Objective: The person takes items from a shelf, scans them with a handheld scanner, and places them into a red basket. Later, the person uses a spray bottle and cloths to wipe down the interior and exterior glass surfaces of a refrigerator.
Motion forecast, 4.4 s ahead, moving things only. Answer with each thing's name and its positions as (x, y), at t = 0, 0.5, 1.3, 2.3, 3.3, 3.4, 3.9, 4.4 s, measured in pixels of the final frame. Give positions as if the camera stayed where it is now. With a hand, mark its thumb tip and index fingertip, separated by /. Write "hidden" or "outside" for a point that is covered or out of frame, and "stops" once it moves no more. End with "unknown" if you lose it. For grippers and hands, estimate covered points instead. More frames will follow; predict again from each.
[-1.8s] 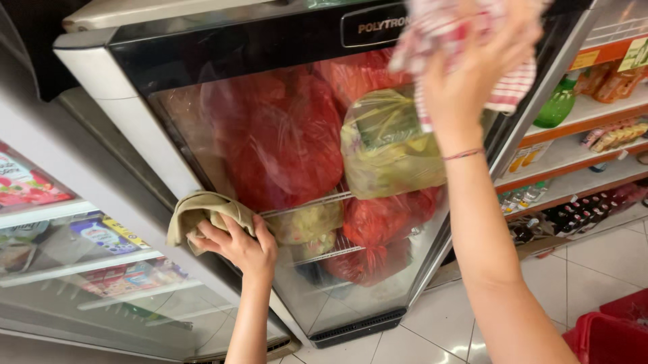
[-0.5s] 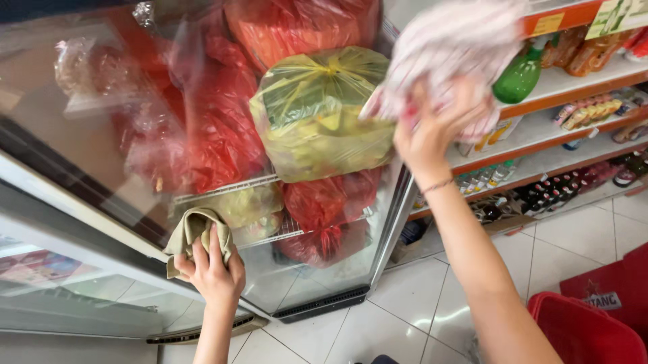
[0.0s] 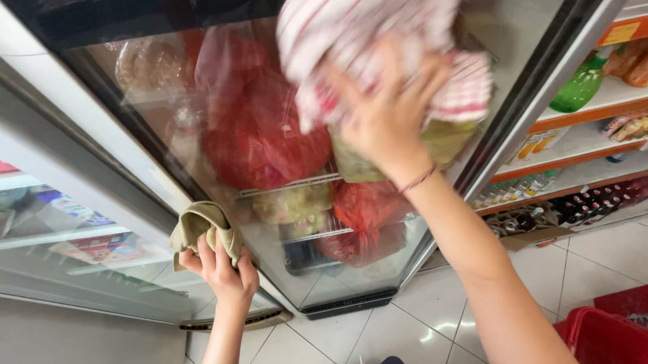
red and white checkered cloth: (377, 61) (275, 77) (285, 213) (396, 228) (363, 255) (343, 235) (285, 258) (295, 265)
olive green cloth: (205, 231) (174, 269) (215, 261) (152, 251) (148, 273) (136, 281) (165, 310) (169, 310)
left hand: (242, 247)/(227, 224) (207, 276)/(190, 256) (250, 269)/(246, 261) (204, 259)/(174, 245) (195, 284)/(170, 266) (183, 295)/(151, 289) (191, 318)/(184, 299) (193, 325)/(182, 303)
right hand: (358, 115)/(338, 82) (269, 125)/(224, 97) (283, 221)/(286, 213) (387, 231)/(400, 224) (330, 266)/(347, 253) (311, 257)/(322, 237) (286, 272)/(289, 267) (292, 278)/(293, 270)

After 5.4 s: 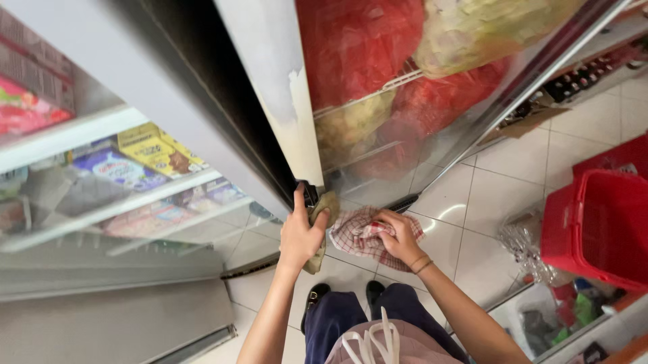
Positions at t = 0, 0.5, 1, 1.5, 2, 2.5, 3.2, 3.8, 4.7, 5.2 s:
red and white checkered cloth: (370, 237) (422, 255) (483, 279) (612, 302) outside outside outside outside outside outside
olive green cloth: (322, 224) (369, 241) (405, 287) (429, 247) (431, 184) outside outside outside outside (617, 5)
glass refrigerator door with black frame: (400, 86) (442, 100) (513, 97) outside outside (634, 63) (562, 64) (597, 78) (606, 61) (636, 83)
left hand: (326, 212)/(300, 181) (370, 235)/(358, 203) (419, 286)/(417, 238) (425, 248)/(441, 225) (399, 160)/(450, 151) outside outside outside outside (588, 34)/(606, 33)
right hand: (376, 230)/(372, 221) (417, 234)/(423, 239) (451, 257)/(458, 237) (569, 254)/outside outside outside outside outside outside outside

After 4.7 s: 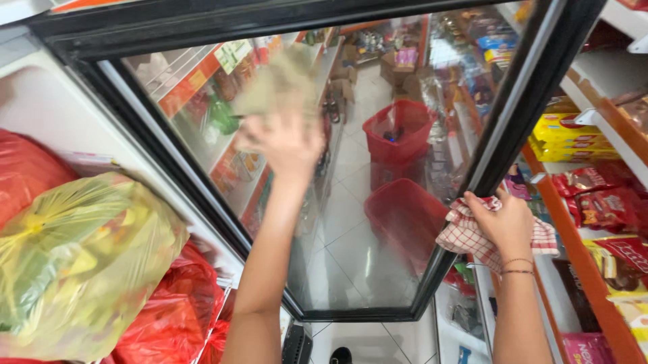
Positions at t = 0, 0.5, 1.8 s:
red and white checkered cloth: (488, 233) (506, 238) (389, 229)
olive green cloth: (278, 89) (298, 141) (345, 196)
glass refrigerator door with black frame: (329, 162) (360, 162) (359, 151)
left hand: (312, 111)/(293, 87) (297, 159)/(306, 155) (353, 214)/(358, 207)
right hand: (466, 198)/(482, 193) (488, 197)/(507, 198) (401, 208)/(399, 194)

